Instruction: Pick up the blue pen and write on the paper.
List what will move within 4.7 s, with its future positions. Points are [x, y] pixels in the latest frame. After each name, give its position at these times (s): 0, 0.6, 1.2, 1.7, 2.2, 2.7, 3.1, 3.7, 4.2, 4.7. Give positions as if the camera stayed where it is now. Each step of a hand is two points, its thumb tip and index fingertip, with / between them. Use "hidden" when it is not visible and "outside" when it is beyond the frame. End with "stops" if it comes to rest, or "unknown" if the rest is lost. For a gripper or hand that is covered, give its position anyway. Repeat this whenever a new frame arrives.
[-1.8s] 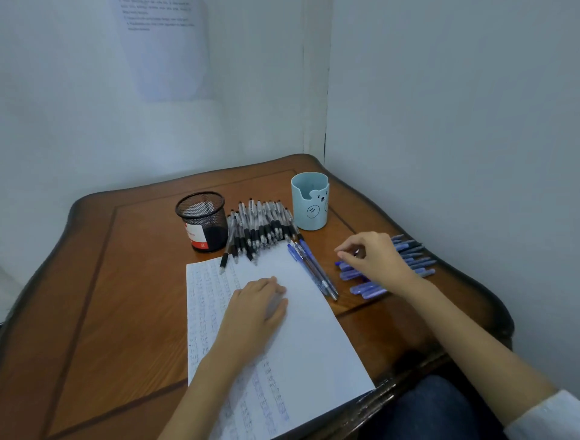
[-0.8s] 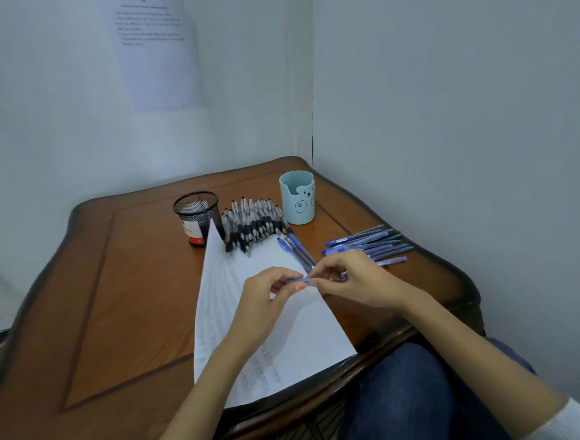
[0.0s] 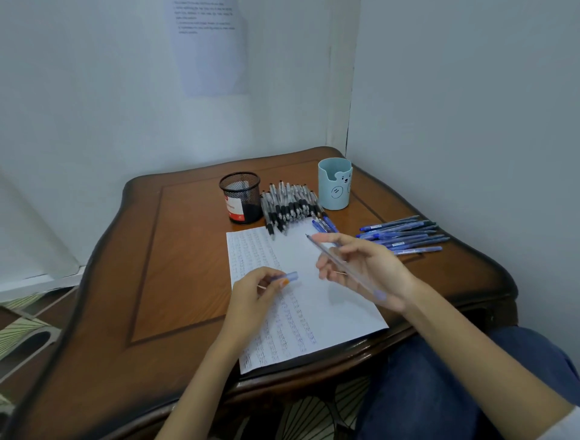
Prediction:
pale blue ballpoint pen: [346, 268] [345, 295] [347, 296] [349, 290] [348, 296] [347, 294] [366, 283] [349, 263] [346, 265] [326, 252]
left hand: [285, 278]/[287, 277] [279, 283]/[280, 282] [279, 283]/[280, 282] [279, 284]/[279, 282] [280, 284]/[280, 282] [279, 285]/[280, 282] [280, 282]/[281, 281] [290, 279]/[295, 276] [305, 269]/[311, 268] [294, 256]/[300, 255]
right hand: [333, 253]/[309, 240] [295, 293]/[322, 313] [315, 304]/[331, 323] [319, 303]/[330, 316] [317, 306]/[334, 324] [317, 307]/[336, 322] [326, 269]/[344, 302] [329, 256]/[329, 267] [322, 259]/[306, 264] [334, 248]/[331, 245]

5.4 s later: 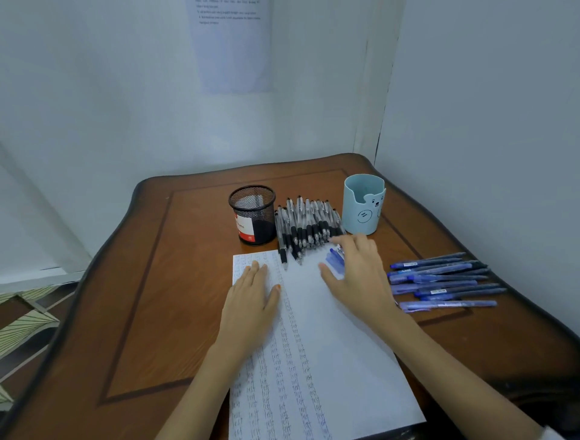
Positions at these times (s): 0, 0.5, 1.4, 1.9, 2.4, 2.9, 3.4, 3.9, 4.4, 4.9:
pale blue ballpoint pen: [337, 264] hidden hidden hidden hidden hidden hidden [371, 268] stops
translucent blue ballpoint pen: [449, 305] [449, 305] [449, 305] [449, 305] [449, 305] [449, 305] [449, 305] [450, 311] [401, 288] [333, 286]
white paper with handwriting: [313, 340] [313, 340] [313, 340] [313, 340] [313, 340] [321, 355] [320, 354] [314, 355] [324, 346] [324, 346]
pile of black and clear pens: [307, 225] [308, 224] [311, 211] stops
small bunch of blue pens: [361, 270] [361, 270] [361, 270] [365, 272] [369, 274] [371, 260] [382, 259] stops
left hand: [277, 281]/[264, 256] [276, 280]/[258, 252] [279, 283]/[261, 253] [279, 283]/[261, 256] [290, 298]/[273, 272] [289, 300]/[274, 269] [292, 298]/[281, 270] [369, 311]/[363, 281] [346, 285]/[350, 273] [305, 282]/[306, 275]
right hand: [321, 262]/[332, 242] [277, 245]/[303, 207] [280, 228]/[301, 196] [314, 238]/[309, 224] [331, 293]/[322, 278] [366, 292]/[355, 259] [372, 266]/[363, 258] [429, 312]/[420, 300] [374, 283]/[360, 272] [313, 281]/[302, 278]

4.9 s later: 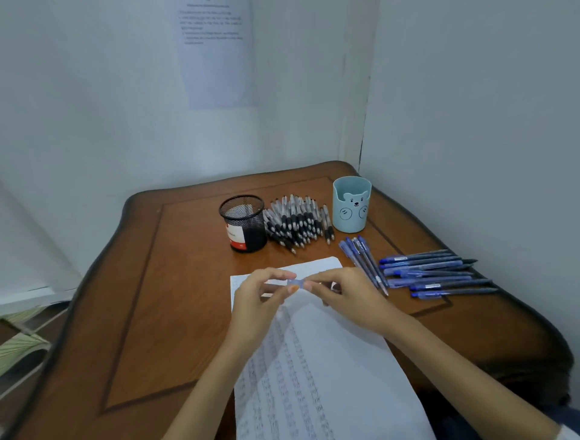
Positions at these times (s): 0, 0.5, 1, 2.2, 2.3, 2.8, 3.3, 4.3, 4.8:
translucent blue ballpoint pen: [322, 286] [343, 221] [306, 230] [305, 239] [306, 238] [307, 238] [307, 238] [280, 236] [278, 244]
left hand: [295, 284]/[296, 277] [250, 264]/[249, 263] [249, 264]/[248, 264] [250, 262]/[250, 262] [250, 262]/[250, 262] [251, 263]/[250, 264] [251, 263]/[250, 263] [247, 256]/[249, 253] [243, 262]/[246, 255]
right hand: [302, 282]/[292, 280] [312, 234]/[307, 211] [274, 236]/[282, 245] [288, 250]/[293, 255] [288, 251]/[293, 255] [290, 250]/[294, 255] [290, 250]/[295, 254] [275, 236]/[265, 240] [266, 251]/[259, 247]

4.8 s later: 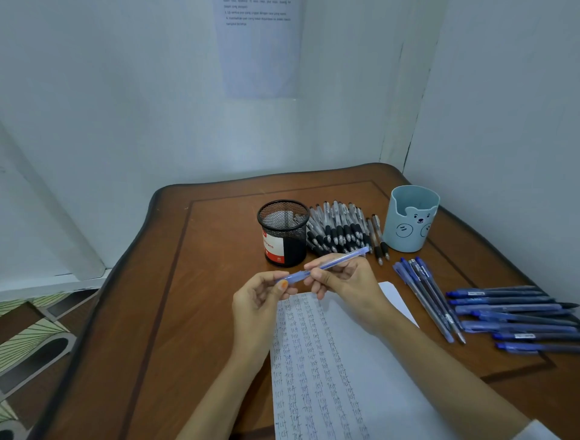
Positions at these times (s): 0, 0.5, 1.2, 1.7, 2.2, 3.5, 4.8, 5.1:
translucent blue ballpoint pen: [326, 265] [349, 291] [409, 291] [412, 303] stops
blue retractable pen: [539, 337] [539, 337] [539, 337] [550, 343] [508, 328] [373, 259] [362, 260] [362, 260]
left hand: [284, 283]/[288, 275] [307, 284]/[312, 275] [377, 331]/[365, 296] [404, 334]/[394, 317] [394, 331]/[391, 311] [324, 314]/[324, 295] [324, 314]/[326, 289] [324, 313]/[326, 288]
right hand: [312, 273]/[305, 267] [367, 293]/[360, 280] [411, 295]/[413, 296] [513, 346]/[503, 338] [491, 332]/[477, 313] [333, 259]/[339, 274] [336, 269]/[347, 279] [338, 269]/[349, 279]

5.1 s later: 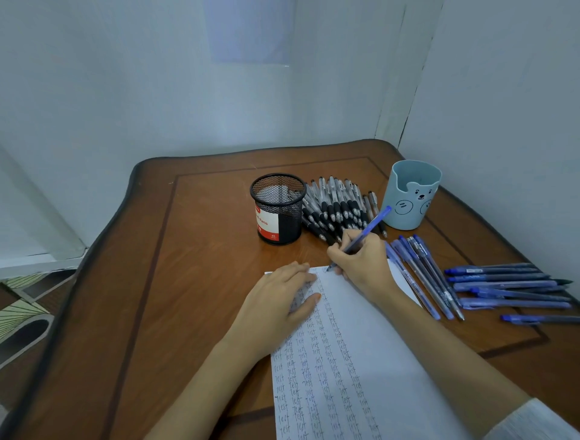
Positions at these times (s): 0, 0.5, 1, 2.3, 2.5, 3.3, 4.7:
blue retractable pen: [361, 238] [363, 237] [361, 232] [426, 281] [426, 281] [426, 281] hidden
blue retractable pen: [548, 319] [548, 319] [548, 319] [548, 319] [548, 319] [484, 301] [365, 246]
left hand: [322, 292]/[323, 266] [322, 292]/[323, 266] [321, 292]/[322, 269] [339, 291]/[334, 278] [385, 300]/[383, 277] [380, 301]/[385, 285] [320, 298]/[323, 282]
right hand: [336, 247]/[348, 257] [336, 247]/[348, 256] [349, 218]/[346, 236] [430, 264]/[426, 264] [474, 289]/[468, 286] [475, 296]/[450, 277] [324, 237]/[339, 250]

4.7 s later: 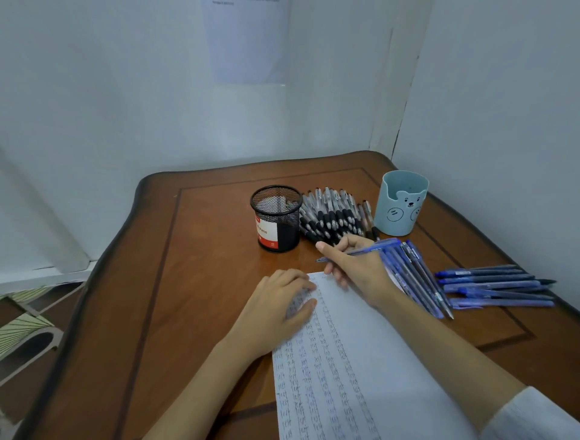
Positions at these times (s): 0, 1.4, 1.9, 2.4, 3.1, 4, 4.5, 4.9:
blue retractable pen: [360, 251] [362, 250] [362, 251] [364, 250] [370, 266] [421, 278] stops
blue pen with dark barrel: [507, 294] [507, 294] [507, 294] [507, 294] [507, 294] [500, 296] [495, 298] [475, 268]
left hand: [317, 300]/[320, 286] [318, 301]/[319, 287] [318, 300]/[319, 289] [318, 300]/[320, 288] [318, 300]/[321, 286] [367, 299]/[365, 291] [382, 312]/[384, 311] [364, 303]/[368, 297]
right hand: [320, 244]/[335, 256] [338, 254]/[349, 265] [339, 254]/[350, 266] [341, 253]/[349, 265] [357, 240]/[344, 241] [464, 265]/[458, 260] [474, 292]/[467, 285] [463, 248]/[446, 221]

